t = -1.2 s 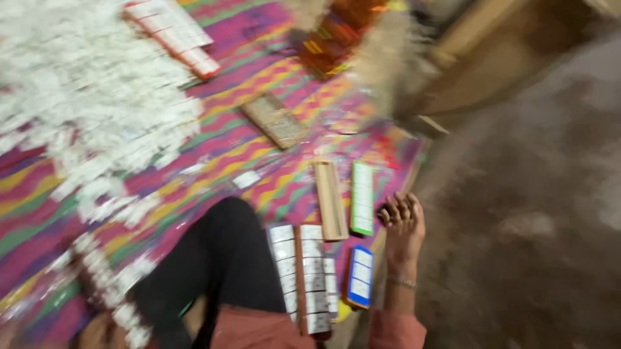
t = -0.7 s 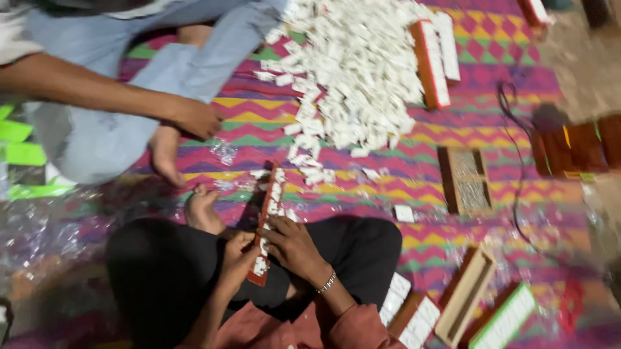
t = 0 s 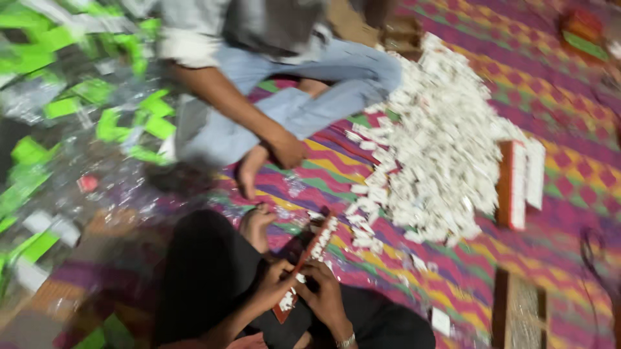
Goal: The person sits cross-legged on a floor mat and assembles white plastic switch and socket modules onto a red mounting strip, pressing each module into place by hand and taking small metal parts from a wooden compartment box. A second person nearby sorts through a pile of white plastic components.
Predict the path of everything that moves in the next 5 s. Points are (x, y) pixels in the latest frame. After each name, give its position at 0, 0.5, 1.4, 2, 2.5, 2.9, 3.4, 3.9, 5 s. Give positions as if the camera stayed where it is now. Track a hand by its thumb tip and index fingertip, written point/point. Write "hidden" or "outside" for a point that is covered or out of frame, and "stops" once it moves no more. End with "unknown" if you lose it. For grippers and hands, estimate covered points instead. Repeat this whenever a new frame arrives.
red mounting strip with white switch and socket modules: (306, 265) (308, 268) (319, 265) (325, 270) (321, 264) (311, 249) (314, 243) (319, 237) (314, 239)
left hand: (297, 275)/(297, 272) (299, 267)/(300, 274) (309, 279)/(309, 277) (315, 286)/(310, 267) (319, 281)/(311, 258) (316, 273)/(316, 261) (315, 272)/(317, 253) (290, 219)/(291, 201) (300, 250)/(303, 232)
right hand: (297, 285)/(302, 273) (305, 277)/(306, 274) (322, 315)/(324, 306) (322, 285)/(321, 287) (327, 282)/(318, 284) (320, 275)/(313, 276) (318, 262)/(317, 275) (314, 254)/(313, 256) (315, 275)/(320, 277)

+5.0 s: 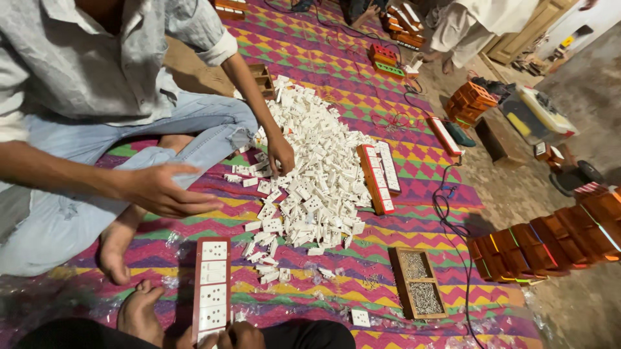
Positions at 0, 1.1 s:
left hand: (200, 314)/(199, 294) (221, 330)/(221, 311)

